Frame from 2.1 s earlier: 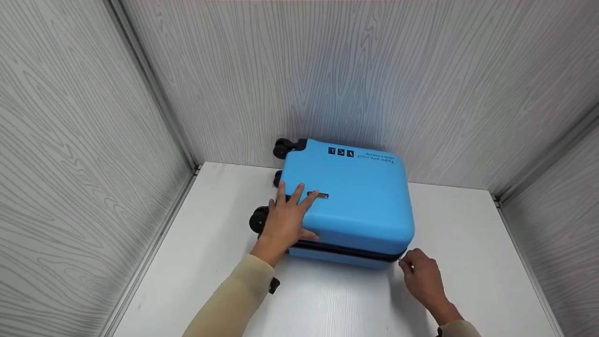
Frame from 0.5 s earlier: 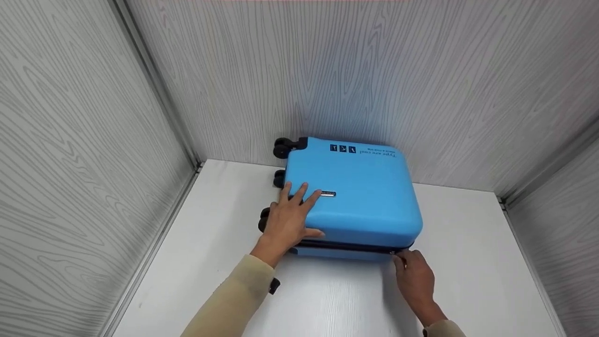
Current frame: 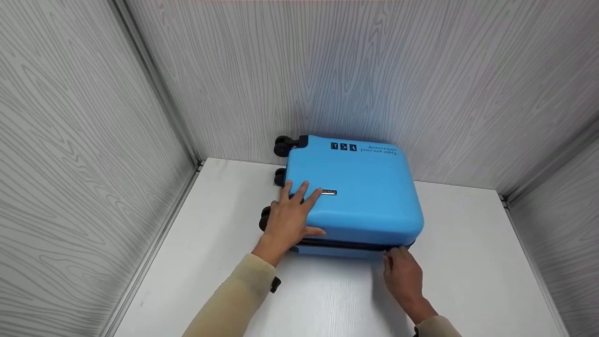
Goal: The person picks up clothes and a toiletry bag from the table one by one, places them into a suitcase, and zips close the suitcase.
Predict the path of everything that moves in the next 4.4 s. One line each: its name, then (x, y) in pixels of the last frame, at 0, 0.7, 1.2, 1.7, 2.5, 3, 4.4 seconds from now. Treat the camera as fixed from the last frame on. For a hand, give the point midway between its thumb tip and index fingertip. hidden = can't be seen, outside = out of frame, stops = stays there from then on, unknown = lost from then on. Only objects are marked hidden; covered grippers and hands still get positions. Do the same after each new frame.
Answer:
right hand: (382, 253) (377, 254) (365, 252) (353, 251) (345, 252) (340, 250) (312, 251)

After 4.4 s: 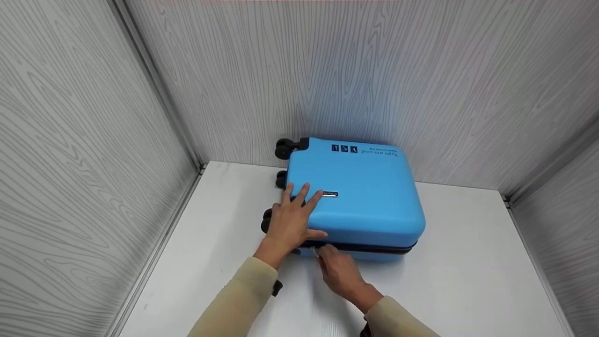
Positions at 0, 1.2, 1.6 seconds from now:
right hand: (314, 253) (350, 230) (383, 207)

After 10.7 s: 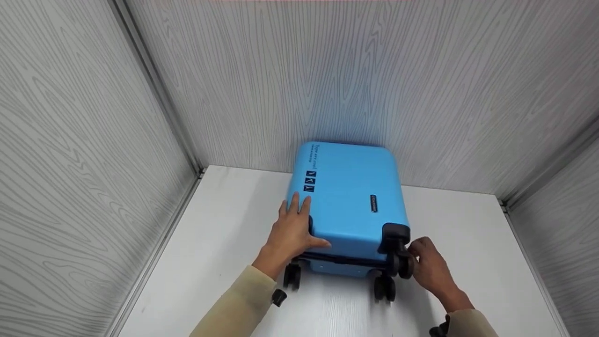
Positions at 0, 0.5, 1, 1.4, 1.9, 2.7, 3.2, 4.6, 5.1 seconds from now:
right hand: (401, 249) (398, 253) (394, 252) (400, 250) (401, 252) (390, 262) (388, 269) (358, 268) (352, 268)

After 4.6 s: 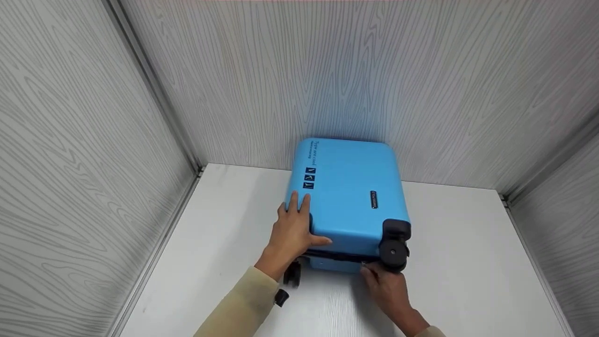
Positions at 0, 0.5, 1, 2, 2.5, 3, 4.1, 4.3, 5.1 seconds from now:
right hand: (359, 265) (353, 265) (343, 263) (329, 265) (331, 264) (327, 263) (322, 262) (320, 262) (317, 261)

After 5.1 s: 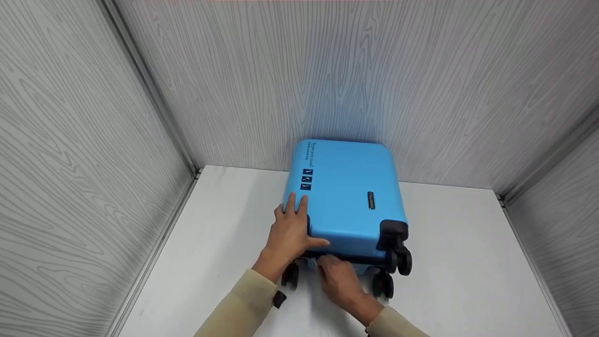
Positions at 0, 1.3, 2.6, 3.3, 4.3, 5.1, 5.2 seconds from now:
left hand: (313, 213) (313, 213) (330, 251) (312, 260) (303, 258) (286, 254) (282, 250)
right hand: (315, 262) (311, 264) (353, 216) (349, 220) (349, 221) unknown

